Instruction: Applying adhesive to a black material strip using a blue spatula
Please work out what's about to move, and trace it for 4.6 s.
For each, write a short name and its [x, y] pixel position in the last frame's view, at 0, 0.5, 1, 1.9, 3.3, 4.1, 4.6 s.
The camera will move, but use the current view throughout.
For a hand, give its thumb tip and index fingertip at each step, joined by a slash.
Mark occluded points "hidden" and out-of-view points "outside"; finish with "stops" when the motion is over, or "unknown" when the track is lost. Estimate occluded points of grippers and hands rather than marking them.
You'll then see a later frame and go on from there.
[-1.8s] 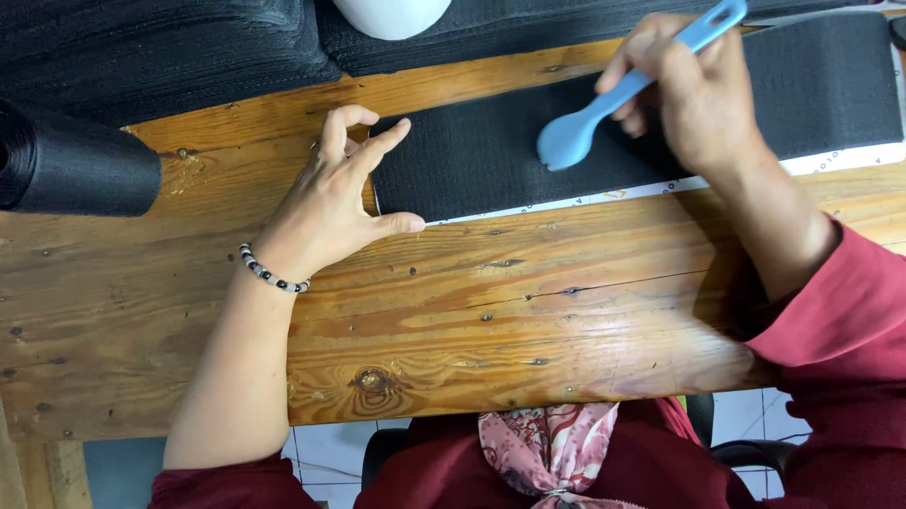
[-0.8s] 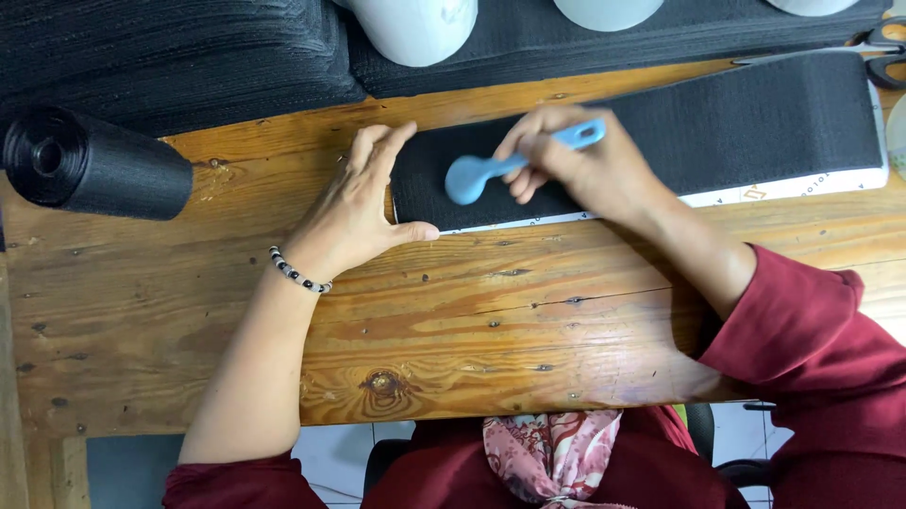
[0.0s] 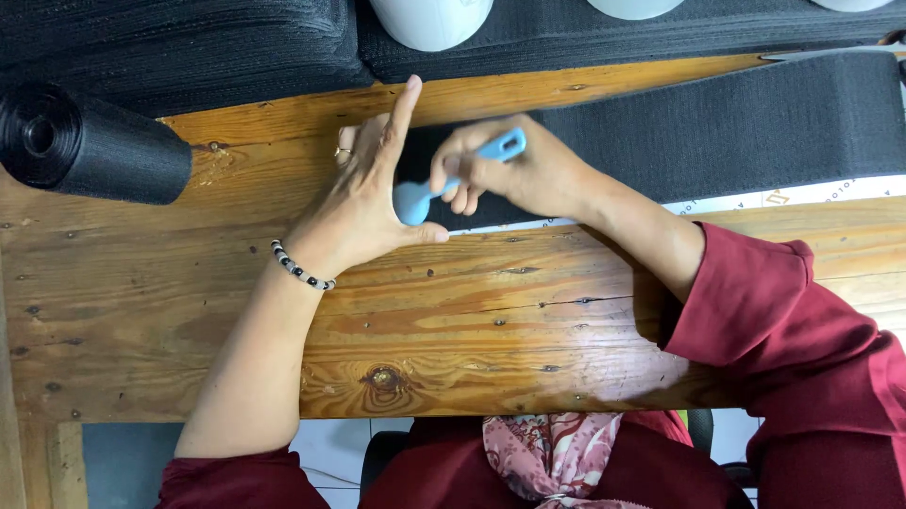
blue plastic brush (spatula): [453, 177] [453, 167] [501, 114] [566, 93] [548, 168] [479, 164] [458, 157]
black material strip: [651, 144] [640, 145] [665, 141] [622, 162] [635, 188] [647, 142] [648, 141]
white printed backing board: [694, 206] [691, 207] [617, 214] [649, 210] [642, 209] [700, 203] [689, 204]
left hand: [446, 247]/[408, 88] [442, 237]/[418, 103] [440, 232]/[414, 91] [441, 231]/[418, 92] [442, 229]/[420, 96] [442, 229]/[427, 95] [439, 234]/[411, 85]
right hand: [442, 162]/[435, 188] [449, 148]/[436, 169] [506, 95]/[482, 114] [576, 66]/[551, 90] [546, 150]/[529, 182] [468, 147]/[453, 172] [445, 146]/[428, 165]

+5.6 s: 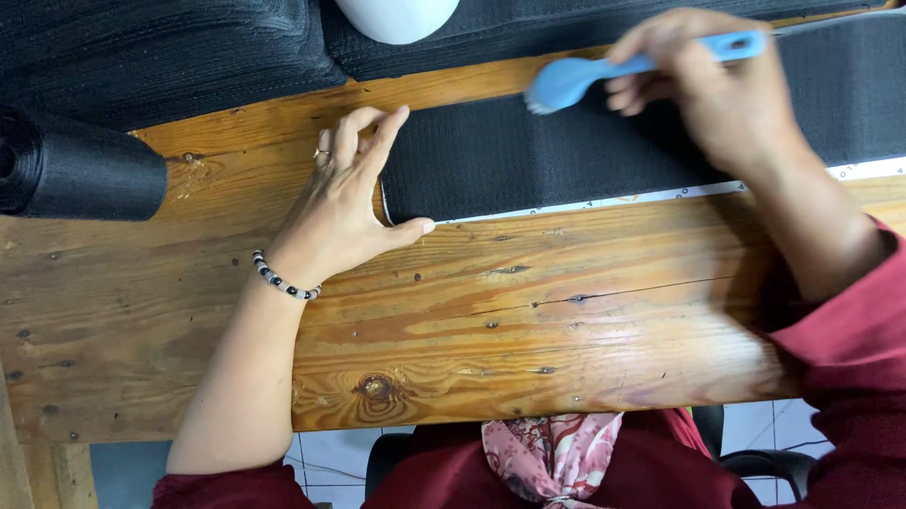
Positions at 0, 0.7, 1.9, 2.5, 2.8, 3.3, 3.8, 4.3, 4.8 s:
blue plastic brush (spatula): [630, 65] [627, 88] [606, 147] [607, 92] [595, 149] [601, 101] [647, 76] [619, 97] [620, 137]
black material strip: [637, 141] [645, 145] [643, 166] [637, 159] [636, 173] [630, 157] [642, 141] [630, 157] [645, 165]
right hand: [653, 28]/[615, 58] [650, 56]/[613, 83] [626, 116]/[595, 148] [632, 77]/[601, 80] [605, 124]/[585, 158] [628, 80]/[590, 91] [676, 33]/[641, 68] [649, 64]/[622, 95] [635, 104]/[613, 138]

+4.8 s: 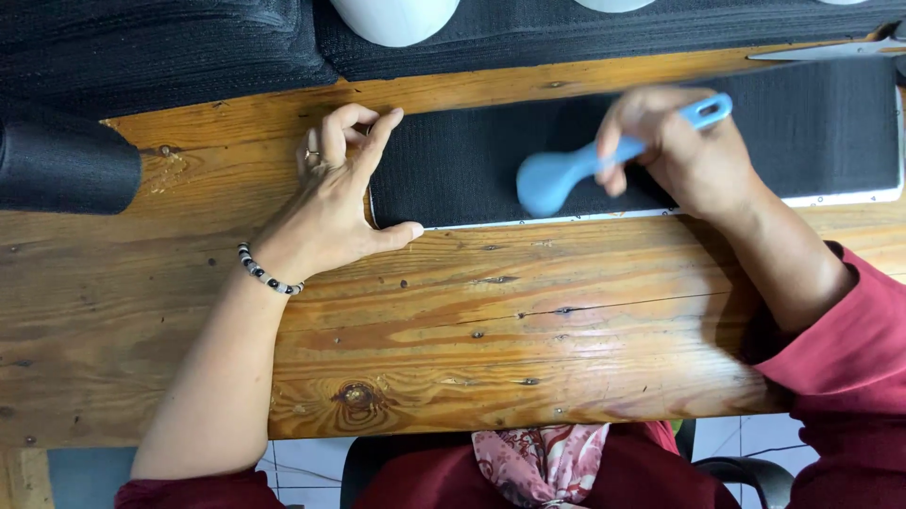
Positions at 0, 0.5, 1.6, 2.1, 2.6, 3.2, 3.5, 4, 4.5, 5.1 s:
blue plastic brush (spatula): [612, 153] [555, 128] [460, 109] [446, 109] [437, 130] [441, 122] [454, 141] [460, 141] [446, 150] [425, 165]
black material strip: [634, 181] [596, 181] [656, 154] [645, 153] [636, 155] [625, 154] [631, 152] [636, 146] [634, 145] [620, 146]
white printed backing board: [637, 213] [622, 217] [631, 104] [627, 101] [625, 103] [612, 104] [612, 108] [593, 223] [589, 224] [567, 223]
left hand: [414, 233]/[398, 117] [416, 235]/[401, 119] [422, 234]/[374, 88] [427, 246]/[376, 89] [426, 231]/[380, 91] [404, 224]/[387, 98] [411, 242]/[395, 102] [405, 242]/[402, 120] [406, 240]/[400, 122] [405, 241]/[386, 100]
right hand: [628, 122]/[605, 153] [564, 104]/[542, 124] [451, 74]/[438, 106] [442, 75]/[428, 105] [434, 100]/[419, 128] [446, 90]/[430, 116] [450, 102]/[441, 137] [452, 107]/[450, 143] [435, 119]/[433, 154] [420, 144]/[411, 165]

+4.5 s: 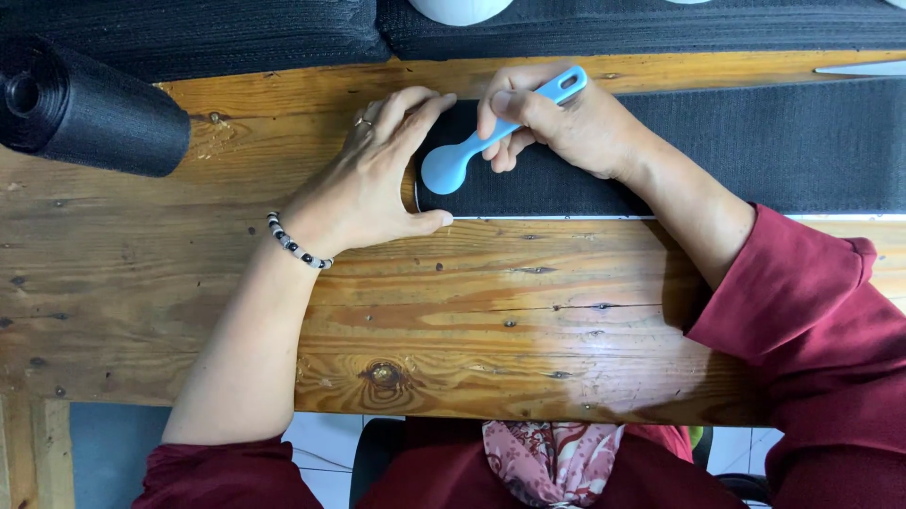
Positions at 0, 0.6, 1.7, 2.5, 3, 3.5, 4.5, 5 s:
blue plastic brush (spatula): [498, 131] [477, 144] [500, 145] [672, 72] [654, 73] [558, 85] [636, 106] [686, 78]
black material strip: [694, 139] [681, 138] [685, 146] [679, 166] [672, 164] [731, 154] [676, 167] [681, 160]
white printed backing board: [637, 218] [615, 214] [633, 222] [677, 227] [675, 224] [667, 225] [687, 224] [681, 223]
left hand: [445, 222]/[452, 101] [443, 223]/[444, 76] [444, 225]/[446, 83] [444, 223]/[447, 105] [443, 220]/[449, 101] [444, 222]/[442, 87] [483, 232]/[468, 100] [550, 217]/[544, 98]
right hand: [491, 99]/[484, 135] [475, 122]/[461, 144] [497, 129]/[478, 149] [693, 38]/[655, 65] [678, 32]/[634, 65] [568, 56]/[541, 79] [651, 84]/[621, 105] [708, 52]/[671, 75]

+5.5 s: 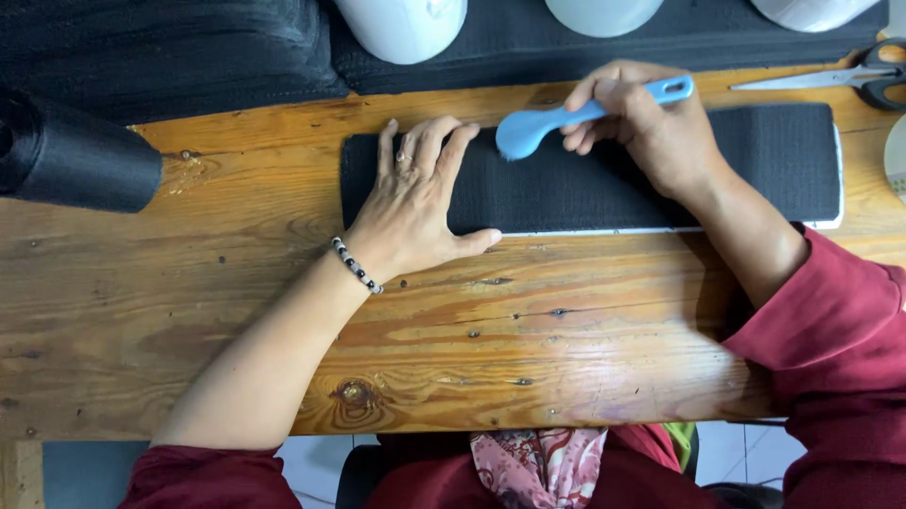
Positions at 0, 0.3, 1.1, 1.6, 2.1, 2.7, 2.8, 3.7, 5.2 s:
blue plastic brush (spatula): [586, 112] [569, 114] [615, 124] [699, 80] [742, 90] [730, 131] [736, 133] [752, 117] [755, 82]
black material strip: [587, 177] [569, 172] [555, 170] [543, 166] [516, 170] [510, 166] [509, 167] [504, 162] [498, 157]
white printed backing board: [595, 232] [576, 220] [565, 217] [554, 218] [529, 223] [519, 217] [519, 217] [521, 216] [514, 104]
left hand: [497, 237]/[473, 132] [481, 228]/[465, 131] [491, 231]/[483, 134] [496, 225]/[471, 137] [495, 229]/[501, 141] [491, 219]/[501, 144] [490, 217]/[502, 145] [494, 218]/[496, 144] [495, 213]/[517, 153]
right hand: [598, 93]/[570, 108] [585, 97]/[554, 109] [628, 94]/[593, 123] [724, 52]/[683, 73] [766, 66]/[727, 82] [743, 109]/[709, 128] [751, 114]/[715, 132] [782, 99]/[737, 118] [801, 65]/[757, 75]

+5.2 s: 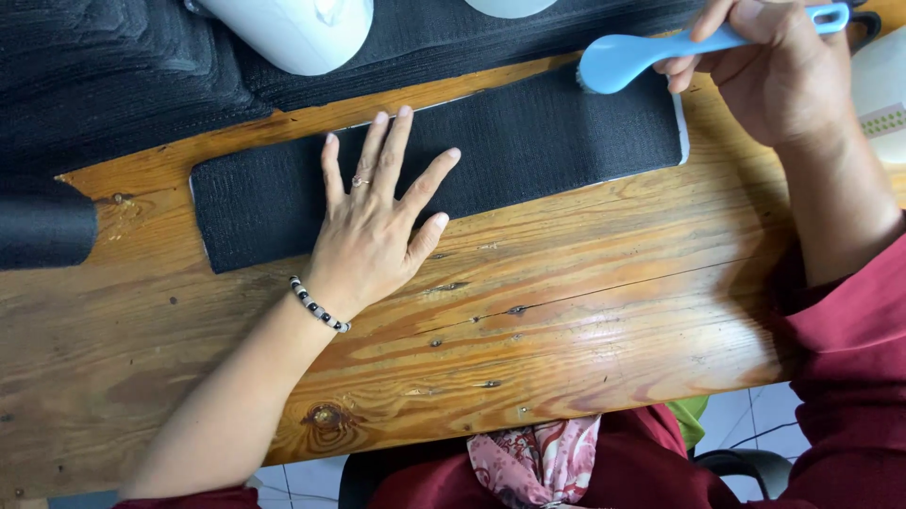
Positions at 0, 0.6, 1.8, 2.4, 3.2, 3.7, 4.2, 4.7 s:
blue plastic brush (spatula): [694, 44] [698, 30] [658, 109] [669, 68] [692, 97] [727, 114] [725, 78] [717, 47]
black material strip: [439, 158] [449, 178] [458, 191] [459, 177] stops
white printed backing board: [446, 102] [443, 114] [392, 140] [395, 127] stops
left hand: [445, 216]/[457, 152] [553, 216]/[581, 155] [548, 227]/[518, 115] [549, 229]/[514, 106] [547, 225]/[518, 113] [540, 221]/[516, 117] stops
right hand: [737, 20]/[695, 37] [739, 3]/[701, 24] [677, 82]/[655, 116] [682, 39]/[661, 69] [700, 68]/[673, 95] [758, 74]/[729, 112] [818, 12]/[751, 80] outside/[733, 59]

